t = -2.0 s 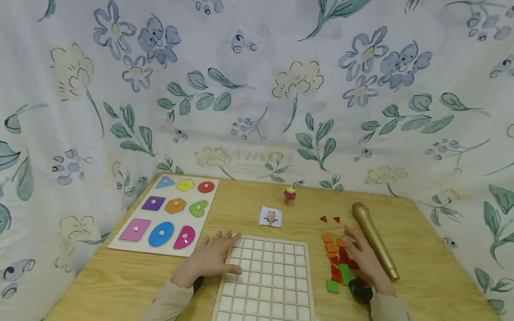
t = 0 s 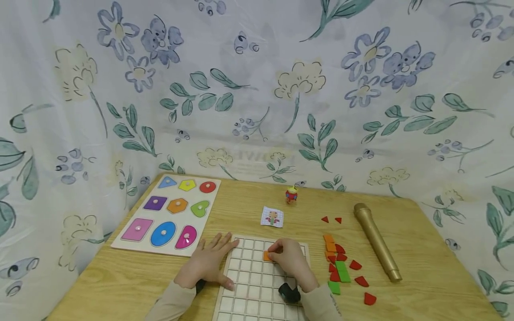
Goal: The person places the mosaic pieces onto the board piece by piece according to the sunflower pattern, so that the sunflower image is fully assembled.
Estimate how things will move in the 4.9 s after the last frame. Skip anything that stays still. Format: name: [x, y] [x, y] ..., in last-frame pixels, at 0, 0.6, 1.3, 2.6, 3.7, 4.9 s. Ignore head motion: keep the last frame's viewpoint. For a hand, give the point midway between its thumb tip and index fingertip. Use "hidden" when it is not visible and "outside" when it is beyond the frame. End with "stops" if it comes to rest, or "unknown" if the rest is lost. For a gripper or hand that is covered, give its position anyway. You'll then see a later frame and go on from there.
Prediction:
orange square tile: [331, 247] [331, 246] [332, 246] [283, 265] [279, 269] [279, 269]
right hand: [262, 255] [306, 234] [325, 247] [277, 261] [315, 236] [327, 242]

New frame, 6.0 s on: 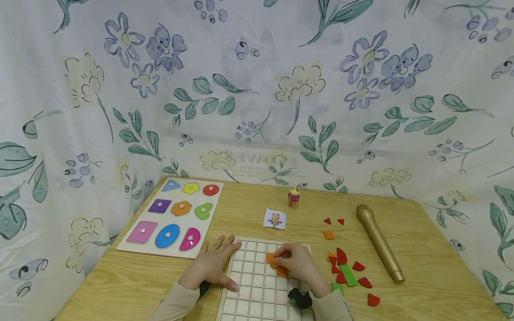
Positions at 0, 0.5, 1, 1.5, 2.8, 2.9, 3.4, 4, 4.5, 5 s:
orange square tile: [332, 254] [332, 254] [332, 255] [333, 255] [293, 250] [284, 251] [264, 263] [260, 267] stops
right hand: [268, 260] [269, 259] [317, 243] [326, 257] [289, 247] [281, 249] [258, 261] [256, 265] [292, 234] [326, 231]

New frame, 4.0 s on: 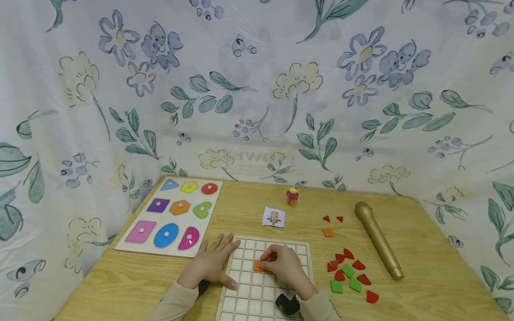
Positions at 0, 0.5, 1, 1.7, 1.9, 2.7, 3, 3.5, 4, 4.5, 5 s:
orange square tile: [328, 233] [328, 233] [328, 233] [328, 236] [327, 235] [297, 245] [281, 264] [270, 279] stops
right hand: [255, 263] [291, 232] [324, 229] [322, 237] [322, 236] [294, 246] [278, 261] [267, 277] [259, 274] [300, 243] [347, 247]

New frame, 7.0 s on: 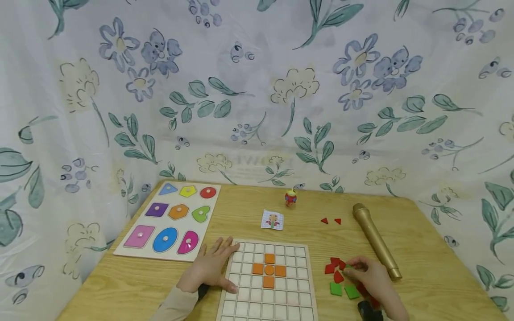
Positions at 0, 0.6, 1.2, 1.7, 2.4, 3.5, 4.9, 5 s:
green square tile: [349, 272] [280, 280] [268, 295] stops
green square tile: [336, 289] [336, 289] [336, 289] [336, 289] [336, 289] [296, 292] [268, 309] [268, 309]
right hand: [338, 268] [276, 274] [261, 293] [289, 274] [335, 290] [293, 288] [334, 280] [339, 283]

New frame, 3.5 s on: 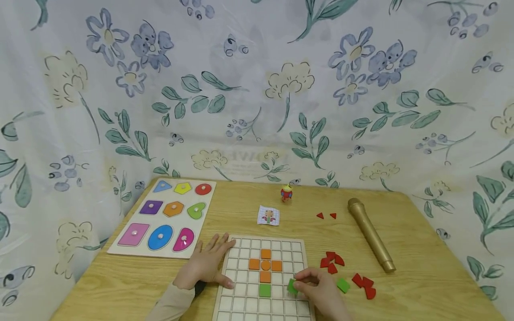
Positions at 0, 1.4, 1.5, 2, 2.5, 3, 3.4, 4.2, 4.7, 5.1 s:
green square tile: [292, 287] [264, 305] stops
green square tile: [343, 284] [343, 284] [343, 284] [340, 284] [330, 283] [290, 288] [263, 312] stops
right hand: [288, 283] [329, 275] [335, 277] [336, 287] [328, 281] [288, 284] [260, 311] [284, 288] [328, 263] [326, 266]

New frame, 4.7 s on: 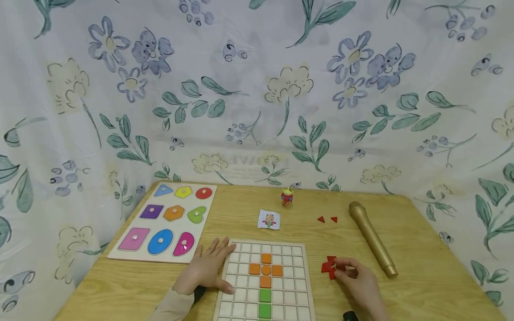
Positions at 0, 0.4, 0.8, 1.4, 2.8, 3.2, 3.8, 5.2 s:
red quarter-circle tile: [333, 274] [333, 274] [331, 275] [330, 275] [278, 297] stops
red quarter-circle tile: [340, 264] [340, 264] [340, 264] [340, 264] [340, 264] [341, 265] [343, 265] [290, 298]
right hand: [329, 267] [326, 271] [326, 275] [324, 277] [287, 278] [332, 259] [332, 265] [302, 269]

